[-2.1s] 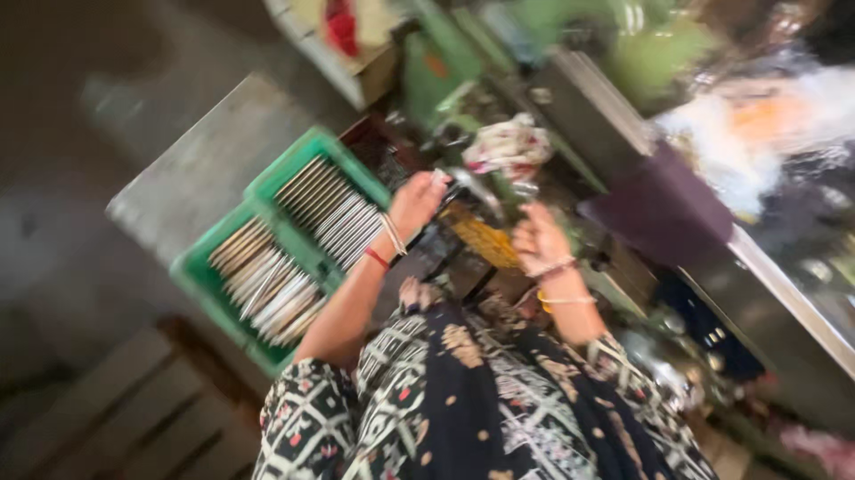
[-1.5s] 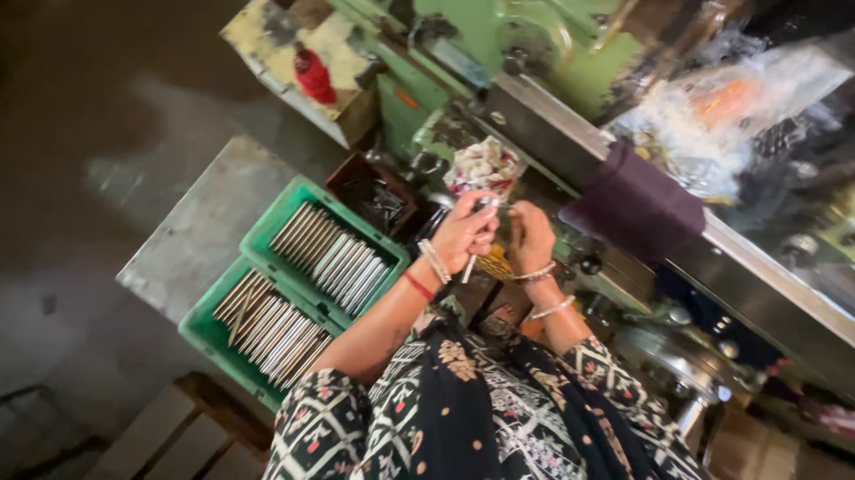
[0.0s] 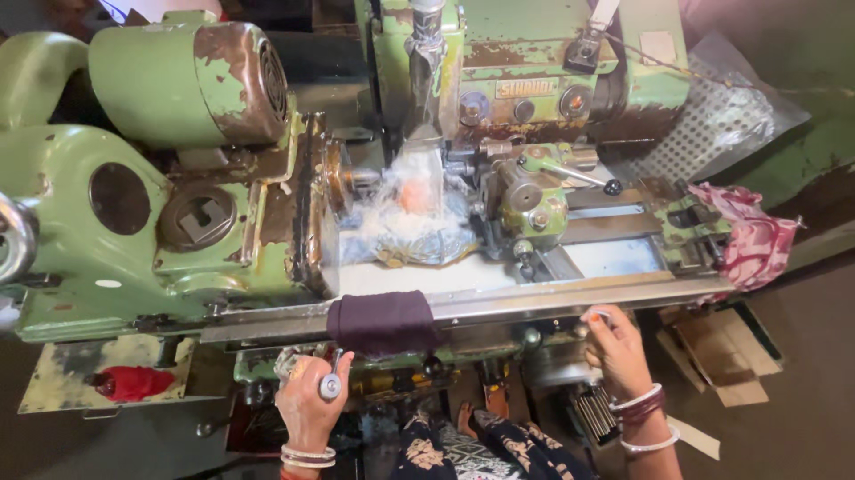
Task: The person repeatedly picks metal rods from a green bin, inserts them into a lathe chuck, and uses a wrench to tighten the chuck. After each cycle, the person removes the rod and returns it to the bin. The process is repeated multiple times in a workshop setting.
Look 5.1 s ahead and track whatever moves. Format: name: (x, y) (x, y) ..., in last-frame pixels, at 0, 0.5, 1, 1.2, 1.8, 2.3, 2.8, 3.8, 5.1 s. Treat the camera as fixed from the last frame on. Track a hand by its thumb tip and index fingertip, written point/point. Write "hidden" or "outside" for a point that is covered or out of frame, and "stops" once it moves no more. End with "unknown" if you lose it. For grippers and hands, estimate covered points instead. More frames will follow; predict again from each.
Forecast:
steel rod: (329, 387) (381, 340) (420, 189) (440, 193) (437, 182) (436, 180) (439, 182) (433, 177) (423, 177)
steel rod: hidden (444, 156) (444, 156) (444, 156) (444, 156) (444, 156) (444, 156) (433, 154) (425, 175)
metal ring clamp with pin: (330, 385) (380, 339) (394, 155) (406, 172) (403, 167) (401, 165) (398, 164) (400, 163) (389, 173)
left hand: (348, 356)/(327, 381) (395, 312)/(373, 335) (416, 141)/(413, 159) (418, 152)/(422, 157) (408, 153)/(410, 160) (406, 152)/(408, 159) (403, 154)/(404, 161) (407, 151)/(410, 158) (391, 157)/(395, 161)
right hand: (593, 319)/(588, 320) (628, 287)/(620, 287) (642, 150)/(648, 146) (612, 164)/(609, 159) (602, 181)/(602, 176) (602, 175)/(602, 175) (600, 171)/(603, 175) (602, 177)/(604, 176) (608, 171)/(603, 173)

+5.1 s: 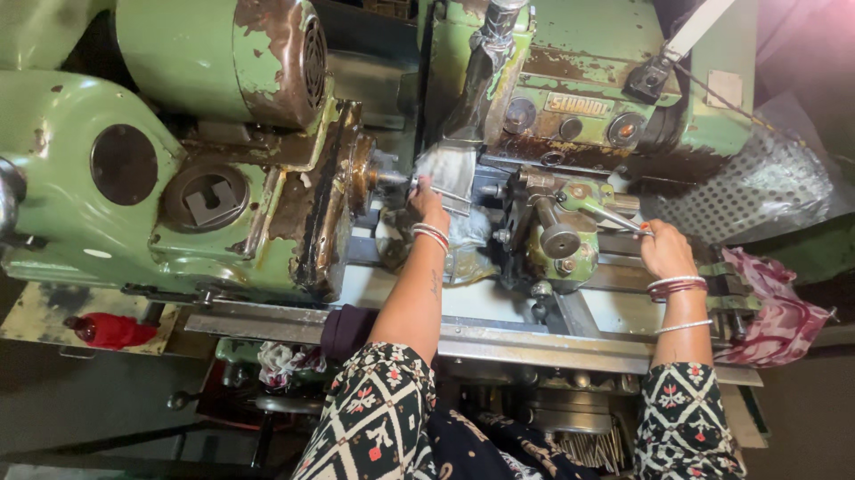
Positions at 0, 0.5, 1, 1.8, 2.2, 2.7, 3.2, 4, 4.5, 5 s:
steel rod: (454, 209) (456, 203) (453, 204) (284, 287) (223, 396) outside outside outside hidden hidden
steel rod: hidden hidden hidden hidden hidden hidden hidden hidden outside (252, 438)
metal ring clamp with pin: (413, 183) (413, 178) (410, 182) (398, 200) hidden hidden hidden hidden hidden hidden
metal ring clamp with pin: hidden hidden hidden (250, 287) (254, 374) (258, 462) (251, 455) (355, 361) (374, 366) (285, 406)
tailstock lever with black knob: (612, 216) (613, 218) (611, 235) stops
left hand: (418, 166)/(421, 169) (416, 163)/(426, 166) (416, 163)/(425, 164) (268, 300)/(260, 281) (277, 411)/(253, 405) (251, 467)/(235, 447) (252, 463)/(239, 461) outside outside (253, 451)/(240, 421)
right hand: (647, 231)/(640, 232) (643, 233)/(639, 232) (710, 271)/(703, 249) (569, 405)/(566, 401) (345, 389)/(345, 396) (268, 443)/(272, 455) (286, 434)/(285, 439) (369, 365)/(367, 372) (387, 372)/(385, 379) (301, 407)/(296, 416)

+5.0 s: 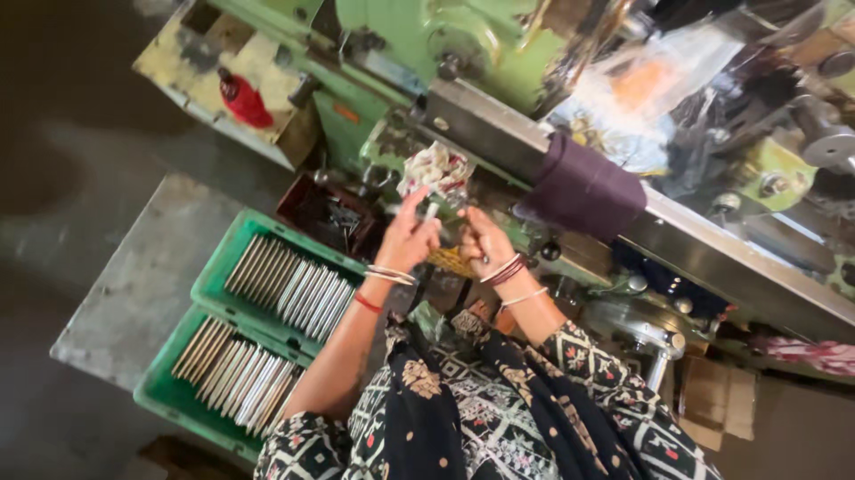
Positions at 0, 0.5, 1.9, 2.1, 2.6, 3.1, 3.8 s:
steel rod: (429, 215) (436, 251) (458, 194) (504, 190) (575, 195) (629, 140) (679, 89)
metal ring clamp with pin: (457, 203) (455, 194) (458, 194) (505, 189) (575, 193) (689, 12) (666, 47)
tailstock lever with black knob: outside outside outside outside outside outside (834, 153)
left hand: (428, 225)/(422, 196) (454, 199)/(452, 182) (484, 184)/(459, 198) (532, 177)/(505, 191) (603, 178)/(574, 192) (722, 36)/(701, 49) (691, 29)/(680, 38)
right hand: (470, 209)/(464, 215) (481, 198)/(474, 210) (723, 270)/(715, 269) (759, 274)/(752, 272) (818, 294)/(811, 290) outside (844, 192)/(847, 183)

